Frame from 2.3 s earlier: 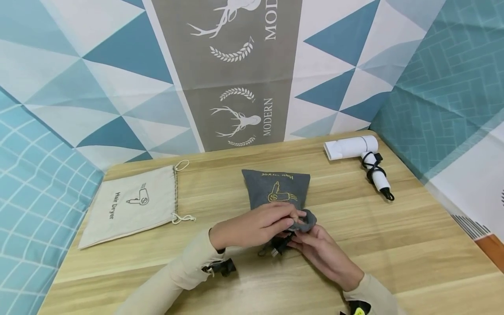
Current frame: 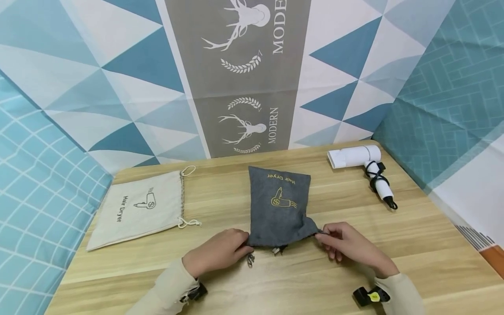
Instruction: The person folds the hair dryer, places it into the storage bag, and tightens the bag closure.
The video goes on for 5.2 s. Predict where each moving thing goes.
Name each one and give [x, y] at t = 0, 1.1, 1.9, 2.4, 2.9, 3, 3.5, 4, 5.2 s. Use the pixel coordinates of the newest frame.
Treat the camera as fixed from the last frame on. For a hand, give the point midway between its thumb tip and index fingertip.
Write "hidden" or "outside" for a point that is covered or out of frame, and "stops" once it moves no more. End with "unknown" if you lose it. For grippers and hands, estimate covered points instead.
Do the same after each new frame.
gray drawstring bag: [280, 207] [282, 200] [284, 198] [298, 199] stops
white hair dryer with black cord: [368, 165] [368, 165] [368, 165] [368, 165] [368, 165] [368, 165] [371, 176] [377, 186] [364, 192]
left hand: [245, 252] [205, 246] [185, 245] [197, 243] [219, 239] [228, 240] [287, 223] [347, 172] [347, 182]
right hand: [318, 245] [338, 231] [365, 228] [373, 207] unknown

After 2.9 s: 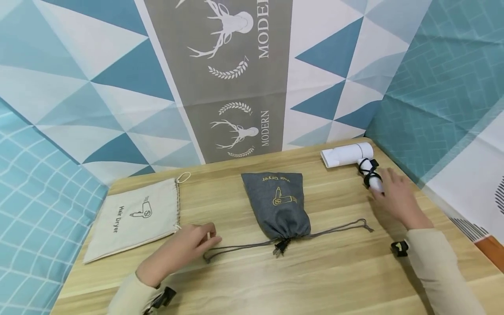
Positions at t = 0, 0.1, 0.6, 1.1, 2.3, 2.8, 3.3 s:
white hair dryer with black cord: [360, 163] [360, 163] [363, 174] [369, 183] [356, 190] [338, 186] [298, 213]
left hand: [214, 244] [223, 245] [280, 225] [340, 171] [340, 181] [339, 166] [301, 187]

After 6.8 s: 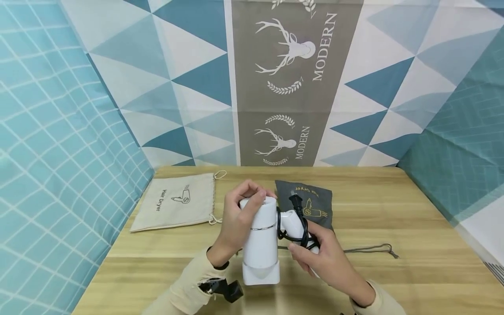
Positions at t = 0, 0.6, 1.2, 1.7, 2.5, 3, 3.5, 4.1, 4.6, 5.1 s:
beige drawstring bag: [176, 201] [176, 201] [176, 201] [176, 201] [176, 201] [177, 201] [197, 213] [200, 214] [214, 217] [221, 222]
white hair dryer with black cord: [273, 234] [264, 227] [258, 223] [264, 228] [271, 229] [277, 226] [275, 230] [273, 235] [272, 238] [267, 250]
left hand: [261, 198] [250, 186] [238, 182] [242, 186] [249, 190] [216, 200] [227, 222] [226, 216] [238, 209] [249, 209]
right hand: [287, 244] [274, 231] [263, 217] [277, 223] [292, 254] [298, 248] [294, 250] [291, 251] [287, 253] [280, 263]

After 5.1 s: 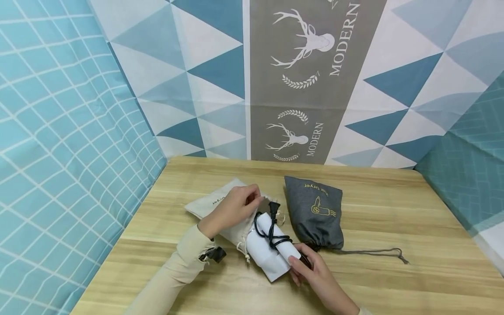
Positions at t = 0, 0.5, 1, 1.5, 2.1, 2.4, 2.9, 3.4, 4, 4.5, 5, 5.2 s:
beige drawstring bag: [228, 213] [228, 215] [232, 214] [236, 217] [240, 217] [242, 217] [245, 217] [262, 215] [265, 217] [265, 221] [270, 224] [269, 227]
white hair dryer with black cord: [272, 244] [264, 251] [270, 249] [270, 252] [272, 247] [271, 247] [268, 251] [282, 243] [281, 247] [282, 247] [292, 246] [291, 246]
left hand: [257, 203] [258, 201] [260, 208] [261, 213] [264, 219] [267, 221] [270, 217] [273, 226] [280, 222] [285, 226] [290, 236] [290, 237]
right hand: [284, 258] [280, 264] [290, 258] [288, 260] [293, 256] [293, 261] [292, 266] [306, 251] [296, 262] [300, 254] [297, 255] [295, 259]

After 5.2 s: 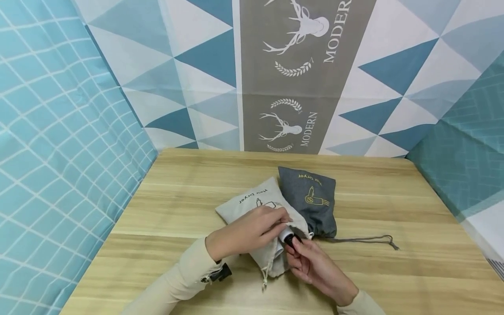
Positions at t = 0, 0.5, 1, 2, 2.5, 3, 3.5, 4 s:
beige drawstring bag: [262, 220] [266, 226] [258, 220] [255, 215] [256, 216] [256, 216] [254, 215] [253, 214]
white hair dryer with black cord: [285, 237] [282, 237] [279, 238] [268, 250] hidden hidden hidden hidden
left hand: [284, 228] [290, 245] [280, 229] [268, 243] [239, 240] [228, 252] [226, 245] [202, 244]
right hand: [289, 249] [286, 250] [286, 240] [270, 262] [288, 243] [284, 258] [287, 265] [297, 257]

